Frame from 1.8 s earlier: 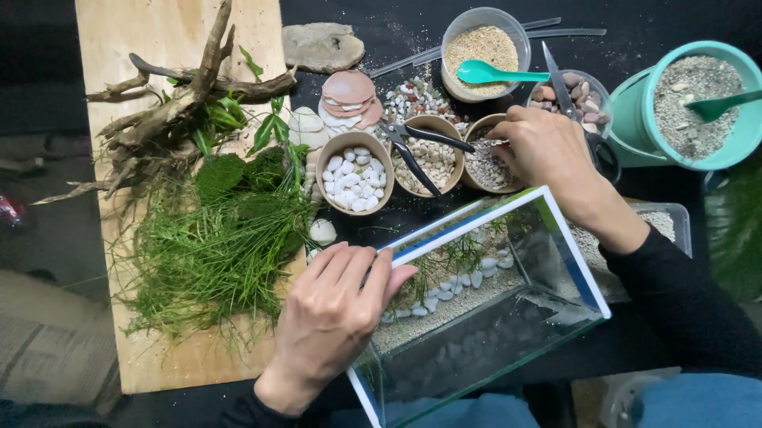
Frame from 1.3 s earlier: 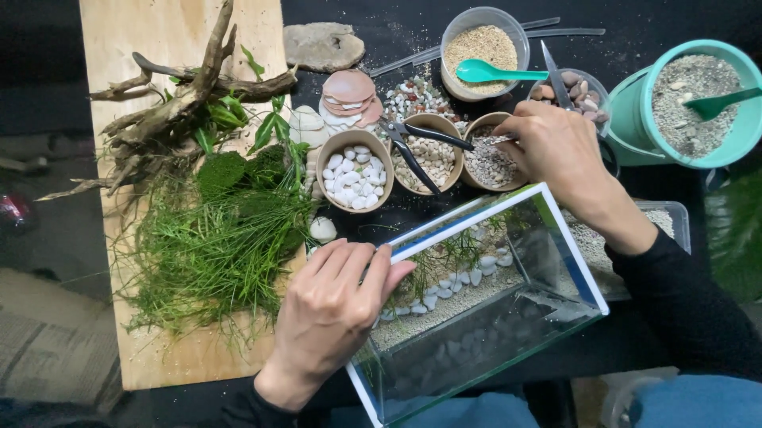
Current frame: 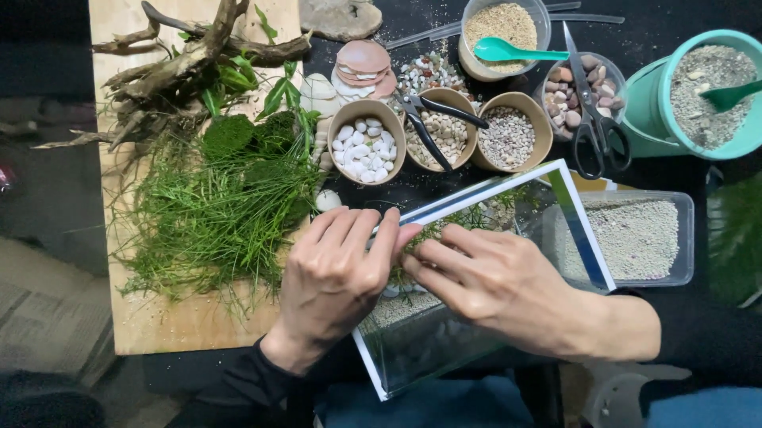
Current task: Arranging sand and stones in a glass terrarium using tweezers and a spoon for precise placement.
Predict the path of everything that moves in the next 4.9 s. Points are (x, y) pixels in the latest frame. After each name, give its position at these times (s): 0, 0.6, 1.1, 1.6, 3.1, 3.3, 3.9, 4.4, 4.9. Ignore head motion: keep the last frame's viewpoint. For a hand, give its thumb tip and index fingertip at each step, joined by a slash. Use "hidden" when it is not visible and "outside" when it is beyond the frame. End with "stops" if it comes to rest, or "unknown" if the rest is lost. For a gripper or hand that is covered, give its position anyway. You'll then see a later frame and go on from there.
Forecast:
metal tweezers: hidden (601, 105) (510, 124) (511, 121) (581, 178) (576, 180) (559, 185) (544, 190) (537, 122)
right hand: (429, 256)/(412, 251) (588, 117)/(598, 87) (503, 142)/(500, 115) (507, 137)/(506, 111) (582, 198)/(571, 164) (496, 292)/(468, 269) (419, 275)/(401, 267) (548, 206)/(531, 170) (523, 139)/(524, 114)

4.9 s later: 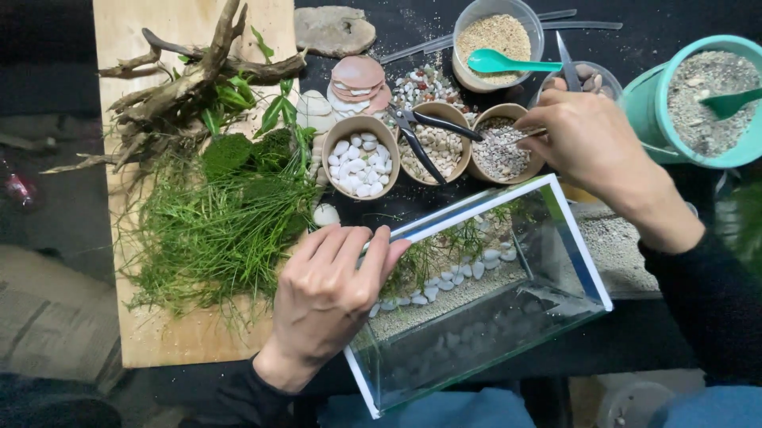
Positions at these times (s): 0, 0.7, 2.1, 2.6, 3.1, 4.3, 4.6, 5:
metal tweezers: (531, 133) (502, 130) hidden hidden (580, 121) (509, 136) (515, 133) (535, 125)
right hand: (518, 150)/(518, 125) (496, 141)/(495, 125) (438, 294)/(415, 306) (454, 302)/(425, 288) (559, 133)/(568, 107) (509, 146)/(508, 131) (513, 145)/(513, 129) (528, 140)/(527, 120)

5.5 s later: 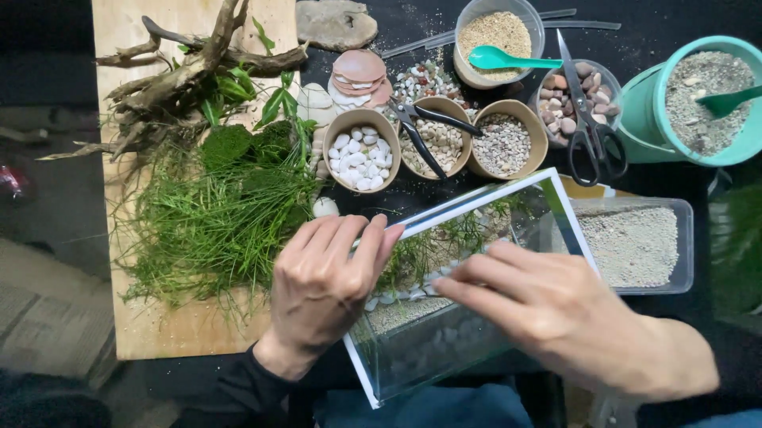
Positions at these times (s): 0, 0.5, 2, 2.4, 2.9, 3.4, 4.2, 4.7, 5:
right hand: (465, 296)/(443, 278) (415, 266)/(400, 264) (513, 138)/(510, 123) (511, 137)/(512, 122) (603, 185)/(594, 143) (442, 295)/(413, 283) (401, 284)/(386, 282) (454, 292)/(423, 277) (597, 189)/(592, 137)

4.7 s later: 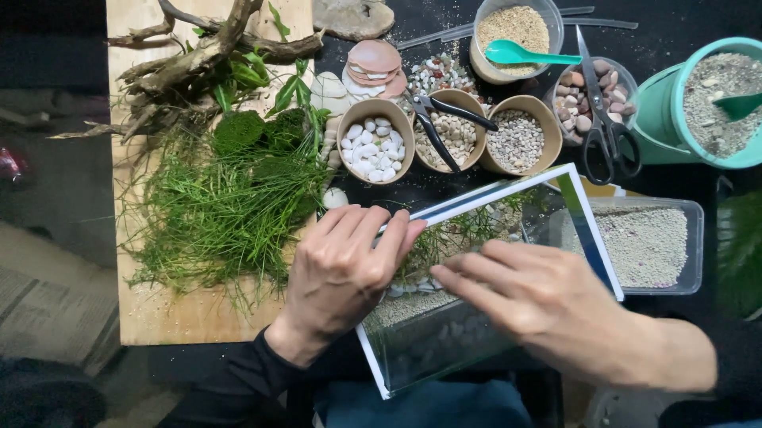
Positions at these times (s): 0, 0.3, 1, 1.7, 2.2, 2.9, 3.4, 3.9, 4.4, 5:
metal tweezers: hidden (613, 156) (529, 129) (526, 127) (630, 142) (461, 241) (529, 233) (609, 224) (645, 234) (624, 227)
right hand: (472, 283)/(441, 267) (619, 184)/(617, 132) (527, 145)/(525, 124) (523, 139)/(524, 124) (630, 166)/(635, 133) (490, 252)/(464, 241) (474, 244)/(451, 225) (600, 238)/(597, 184) (614, 235)/(622, 214) (607, 245)/(622, 217)

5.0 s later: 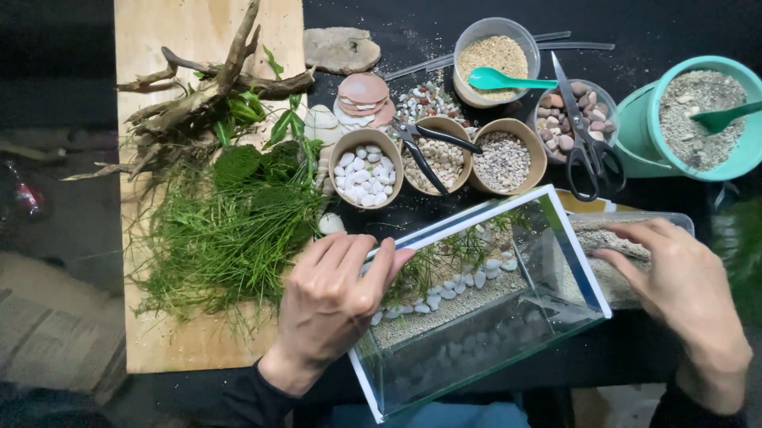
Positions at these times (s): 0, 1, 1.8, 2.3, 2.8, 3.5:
left hand: (412, 251)/(386, 251) (319, 246)/(311, 229) (317, 232)/(294, 217) (314, 234)/(290, 213) (315, 237)/(290, 213) (320, 233)/(297, 198)
right hand: (600, 260)/(613, 231) (360, 168)/(362, 172) (323, 157)/(334, 156) (326, 164)/(326, 155) (325, 166)/(327, 157) (341, 155)/(324, 133)

